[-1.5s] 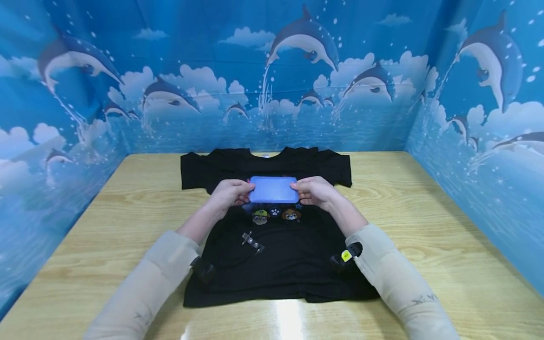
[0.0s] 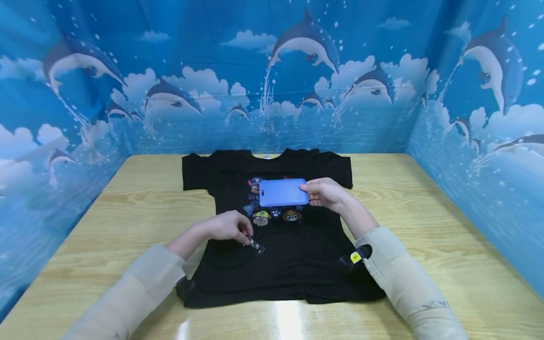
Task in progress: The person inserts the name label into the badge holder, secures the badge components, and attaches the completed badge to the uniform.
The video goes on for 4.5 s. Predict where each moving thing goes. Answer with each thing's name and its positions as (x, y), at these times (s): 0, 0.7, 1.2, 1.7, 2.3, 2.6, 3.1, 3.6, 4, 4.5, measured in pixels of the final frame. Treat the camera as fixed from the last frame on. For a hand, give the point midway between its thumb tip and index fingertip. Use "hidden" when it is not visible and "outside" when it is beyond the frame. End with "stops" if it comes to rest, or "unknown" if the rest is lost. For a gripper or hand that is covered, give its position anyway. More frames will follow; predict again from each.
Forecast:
blue badge holder: (284, 193) (284, 193) (284, 193) (282, 194) (281, 195) (281, 196) (282, 196) (282, 196) (282, 197) (283, 205)
metal badge clip with clear strap: (255, 246) (253, 237) (249, 213) (246, 205) (249, 201) (250, 200) (251, 198) (250, 197) (250, 198) (255, 199)
left hand: (249, 240) (246, 233) (241, 211) (238, 204) (243, 200) (243, 199) (244, 197) (243, 195) (242, 194) (249, 195)
right hand: (300, 189) (299, 189) (299, 189) (298, 190) (296, 191) (296, 191) (297, 191) (298, 191) (297, 194) (297, 205)

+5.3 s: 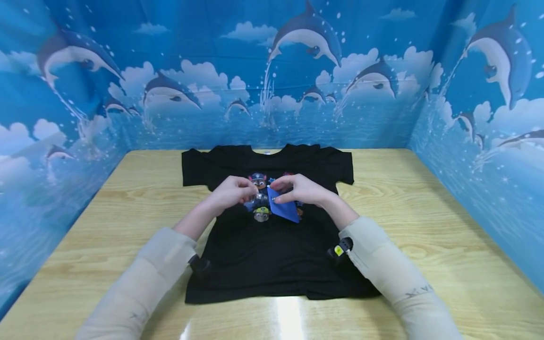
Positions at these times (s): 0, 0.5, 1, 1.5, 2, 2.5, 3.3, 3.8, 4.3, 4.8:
metal badge clip with clear strap: (259, 195) (260, 193) (264, 189) (270, 177) (270, 173) (274, 173) (278, 172) (281, 170) stops
left hand: (256, 191) (257, 188) (259, 177) (265, 182) (274, 181) (275, 183) (279, 185) (280, 181) (285, 181) (286, 181)
right hand: (272, 193) (267, 198) (269, 197) (274, 185) (274, 185) (274, 181) (276, 170) (279, 167) stops

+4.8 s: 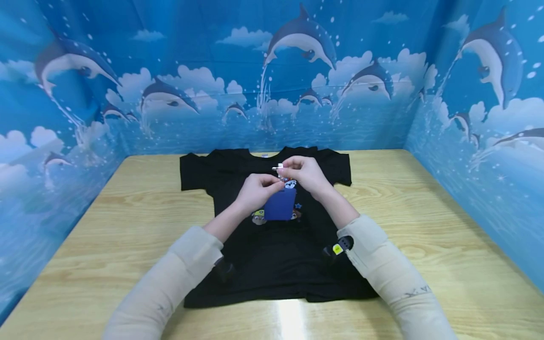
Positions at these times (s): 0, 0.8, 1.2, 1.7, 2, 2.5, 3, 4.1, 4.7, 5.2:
left hand: (283, 184) (283, 182) (282, 181) (282, 184) (280, 185) (278, 182) (273, 179) (271, 178) stops

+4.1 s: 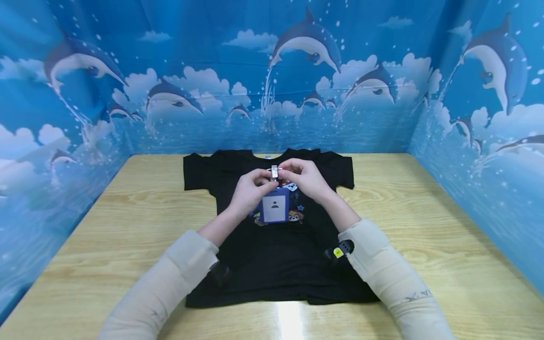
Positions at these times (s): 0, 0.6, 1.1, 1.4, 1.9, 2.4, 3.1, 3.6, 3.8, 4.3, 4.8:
right hand: (278, 170) (278, 174) (277, 174) (279, 174) (279, 177) (279, 179) stops

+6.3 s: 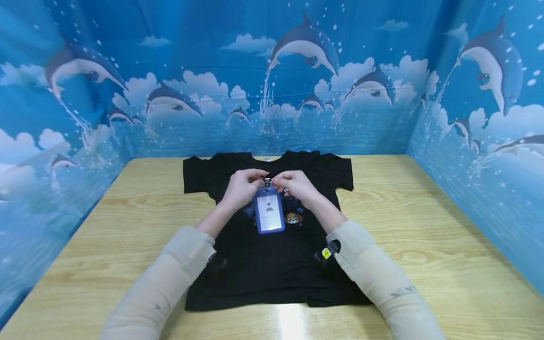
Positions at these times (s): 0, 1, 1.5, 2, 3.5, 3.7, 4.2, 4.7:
blue badge holder: (269, 211) (252, 204) (245, 206) (239, 209) stops
metal badge clip with clear strap: (267, 181) (248, 175) (243, 174) (236, 177) (233, 185) stops
left hand: (264, 176) (244, 167) (239, 169) (232, 173) (230, 181) (231, 179) (229, 180) (233, 181)
right hand: (272, 181) (253, 172) (246, 172) (246, 169) (244, 181) stops

